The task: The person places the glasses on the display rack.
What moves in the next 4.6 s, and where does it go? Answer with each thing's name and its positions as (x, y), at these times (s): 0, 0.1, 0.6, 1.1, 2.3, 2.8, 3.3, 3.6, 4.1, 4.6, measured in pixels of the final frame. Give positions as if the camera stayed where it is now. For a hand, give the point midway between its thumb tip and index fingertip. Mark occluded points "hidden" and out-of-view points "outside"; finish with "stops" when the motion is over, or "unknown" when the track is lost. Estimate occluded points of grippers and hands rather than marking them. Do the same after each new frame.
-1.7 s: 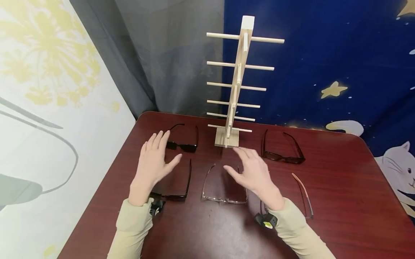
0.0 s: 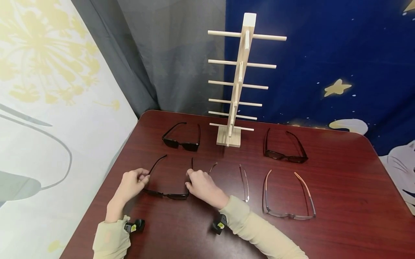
black rounded sunglasses: (167, 192) (167, 192) (165, 192) (173, 185) (206, 173) (219, 164) (227, 151) (228, 145) (229, 142) (228, 141)
left hand: (144, 176) (144, 176) (143, 176) (149, 169) (179, 155) (192, 149) (201, 137) (203, 132) stops
right hand: (183, 181) (183, 181) (182, 179) (192, 170) (226, 157) (240, 151) (247, 140) (248, 135) stops

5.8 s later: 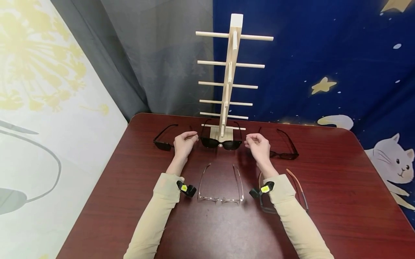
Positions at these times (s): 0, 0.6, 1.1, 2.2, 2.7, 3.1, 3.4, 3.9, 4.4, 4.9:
black rectangular sunglasses: (171, 145) (171, 145) (171, 145) (171, 145) (171, 145) (173, 145) (171, 147) (166, 147) (162, 145) (163, 145)
left hand: (194, 134) (179, 137) (161, 140) (147, 139) (149, 138) (150, 138) (148, 139) (141, 139) (135, 138) (136, 134)
right hand: (244, 137) (237, 142) (219, 148) (187, 152) (187, 149) (186, 149) (185, 149) (182, 148) (179, 147) (184, 146)

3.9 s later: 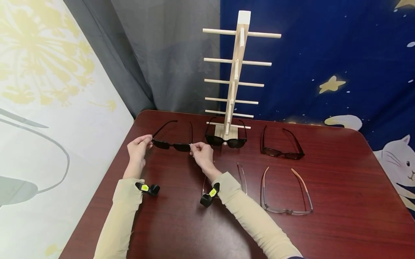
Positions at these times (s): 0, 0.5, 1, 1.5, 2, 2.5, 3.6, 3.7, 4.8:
black rectangular sunglasses: (172, 144) (168, 142) (171, 141) (183, 140) (194, 142) (205, 140) (227, 132) stops
left hand: (147, 136) (141, 134) (141, 131) (153, 130) (166, 129) (176, 128) (199, 121) (200, 121) (202, 121)
right hand: (186, 146) (184, 144) (189, 144) (202, 145) (214, 147) (225, 148) (247, 135) (247, 134) (246, 131)

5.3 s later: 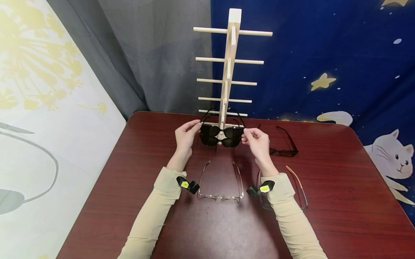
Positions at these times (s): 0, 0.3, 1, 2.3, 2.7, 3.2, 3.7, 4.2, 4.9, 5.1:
left hand: (196, 122) (196, 123) (190, 129) (190, 160) (193, 172) (195, 180) stops
right hand: (241, 130) (241, 131) (243, 138) (241, 172) (240, 180) (238, 185) (238, 187) (237, 188) (239, 185) (240, 183)

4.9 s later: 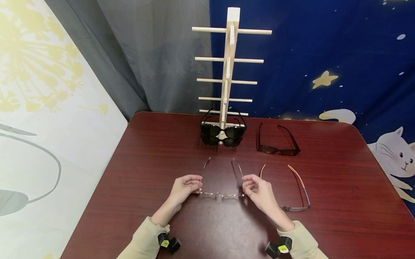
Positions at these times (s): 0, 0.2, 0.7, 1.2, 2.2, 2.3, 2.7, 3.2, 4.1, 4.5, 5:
thin metal-framed clear glasses: (222, 194) (222, 193) (222, 191) (223, 188) (223, 166) (223, 164) (223, 151) (222, 136) (222, 117) stops
left hand: (198, 183) (198, 182) (197, 180) (195, 176) (194, 153) (194, 150) (193, 137) (193, 122) (194, 104) stops
right hand: (240, 185) (242, 183) (241, 181) (243, 177) (245, 155) (245, 152) (246, 139) (244, 124) (241, 107) stops

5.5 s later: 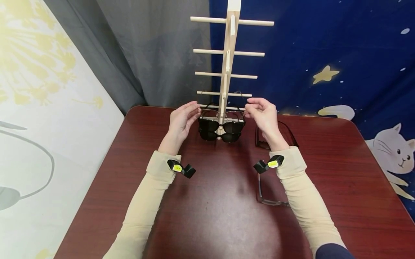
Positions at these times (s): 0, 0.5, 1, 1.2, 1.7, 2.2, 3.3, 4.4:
left hand: (193, 103) (192, 114) (197, 131) (202, 137) (218, 153) (234, 168) (256, 189) (258, 193)
right hand: (243, 104) (251, 112) (257, 128) (261, 136) (273, 150) (285, 162) (302, 182) (303, 191)

